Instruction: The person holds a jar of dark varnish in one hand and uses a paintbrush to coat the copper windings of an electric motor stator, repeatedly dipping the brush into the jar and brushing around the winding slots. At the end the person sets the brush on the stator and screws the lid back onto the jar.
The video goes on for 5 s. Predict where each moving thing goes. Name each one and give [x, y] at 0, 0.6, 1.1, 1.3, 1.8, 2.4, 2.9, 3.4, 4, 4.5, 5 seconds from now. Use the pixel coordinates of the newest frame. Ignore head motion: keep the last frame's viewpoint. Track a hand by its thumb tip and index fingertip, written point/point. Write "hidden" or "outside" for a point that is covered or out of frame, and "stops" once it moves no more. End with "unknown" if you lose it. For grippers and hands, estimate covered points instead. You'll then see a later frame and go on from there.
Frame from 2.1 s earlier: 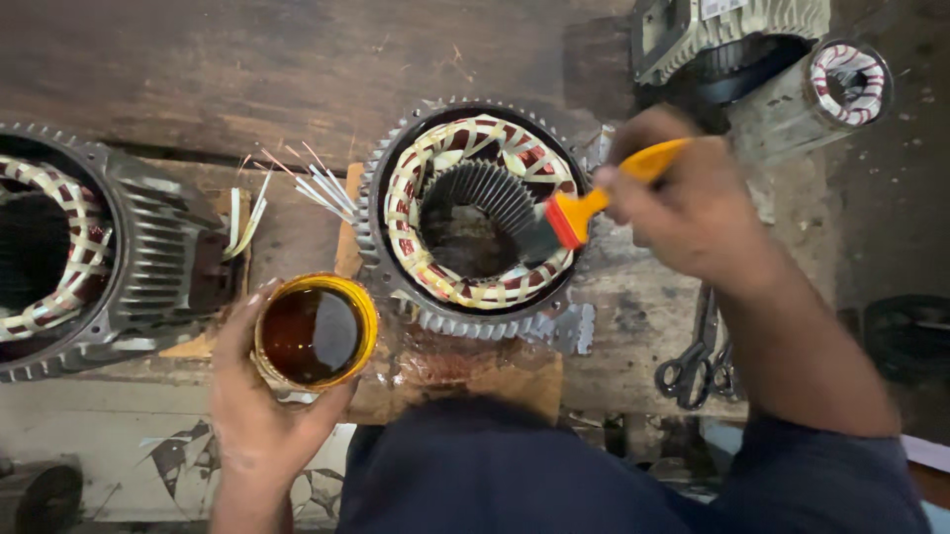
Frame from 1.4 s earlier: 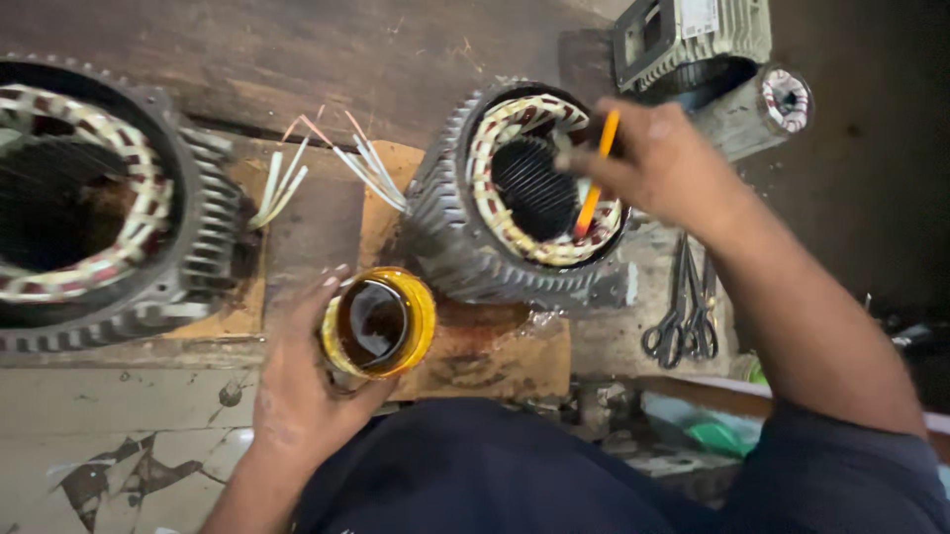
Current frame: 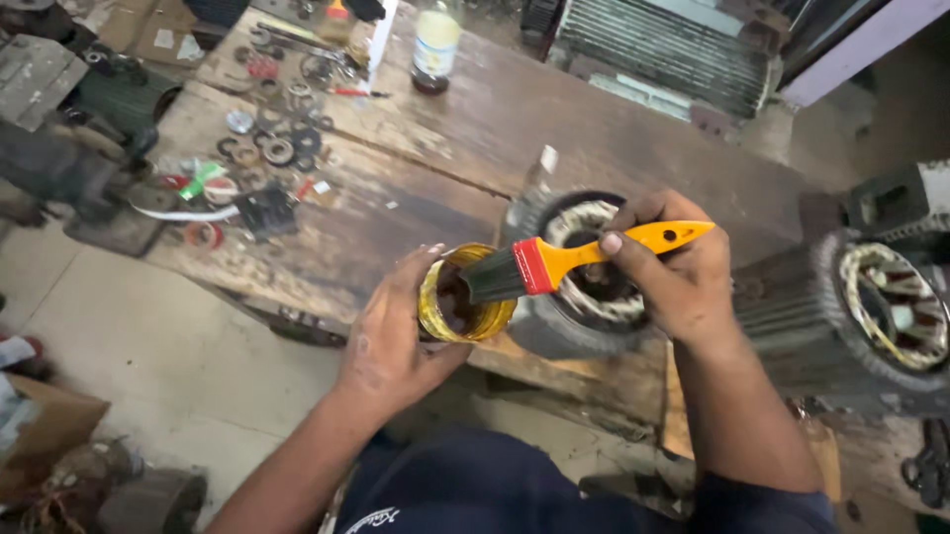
orange-handled paintbrush with black bristles: [576, 257] [468, 155] [423, 167] [421, 166] [479, 159] [448, 179] [436, 170] [464, 178] [441, 196] [468, 204] [537, 213]
open yellow varnish jar: [468, 297] [361, 219] [350, 197] [349, 198] [354, 204] [350, 212] [366, 213] [365, 223] [364, 223] [376, 226] [422, 263]
left hand: [465, 334]/[431, 246] [360, 267]/[330, 167] [352, 245]/[325, 148] [353, 246]/[324, 147] [353, 250]/[330, 156] [344, 258]/[341, 163] [360, 258]/[349, 163] [359, 267]/[348, 172] [357, 268]/[351, 174] [371, 270]/[358, 175] [422, 300]/[402, 215]
right hand: [609, 241]/[618, 232] [526, 165]/[534, 155] [483, 213]/[474, 192] [490, 215]/[473, 194] [557, 211]/[536, 193] [525, 231]/[510, 223] [489, 199]/[484, 188] [525, 205]/[519, 189] [507, 238]/[491, 222] [518, 214]/[521, 206] [576, 202]/[582, 214]

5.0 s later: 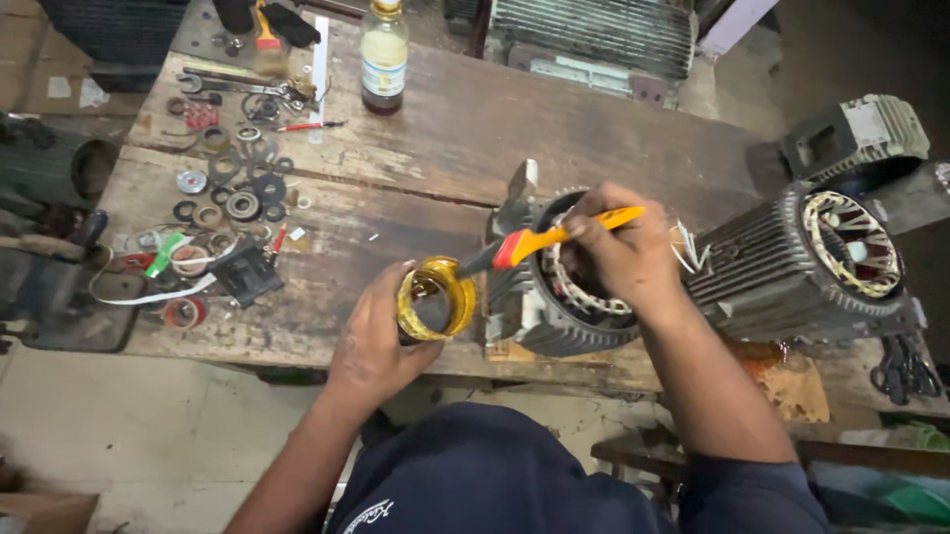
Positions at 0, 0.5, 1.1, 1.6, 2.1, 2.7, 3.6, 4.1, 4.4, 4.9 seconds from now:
orange-handled paintbrush with black bristles: [545, 239] [589, 256] [618, 273] [622, 329] [696, 264] [657, 261] stops
open yellow varnish jar: [433, 301] [478, 326] [489, 342] [487, 351] [444, 340] [421, 293] [331, 205] [313, 269] [305, 292] [305, 294]
labelled plastic bottle with white cap: [384, 59] [384, 59] [384, 59] [384, 59] [384, 59] [384, 59] [383, 61] [422, 224] [400, 290] [397, 271]
left hand: [439, 336]/[405, 260] [488, 357]/[453, 292] [501, 374]/[463, 310] [508, 384]/[460, 316] [473, 373]/[407, 311] [457, 328]/[396, 258] [377, 207]/[329, 129] [356, 284]/[311, 218] [356, 318]/[255, 225] [428, 288]/[364, 203]
right hand: [576, 218]/[581, 227] [615, 224]/[615, 239] [638, 244]/[633, 243] [656, 336]/[643, 330] [703, 290]/[709, 268] [668, 293]/[694, 257] outside [410, 206]/[415, 149] [404, 294]/[396, 243] [392, 287]/[381, 262]

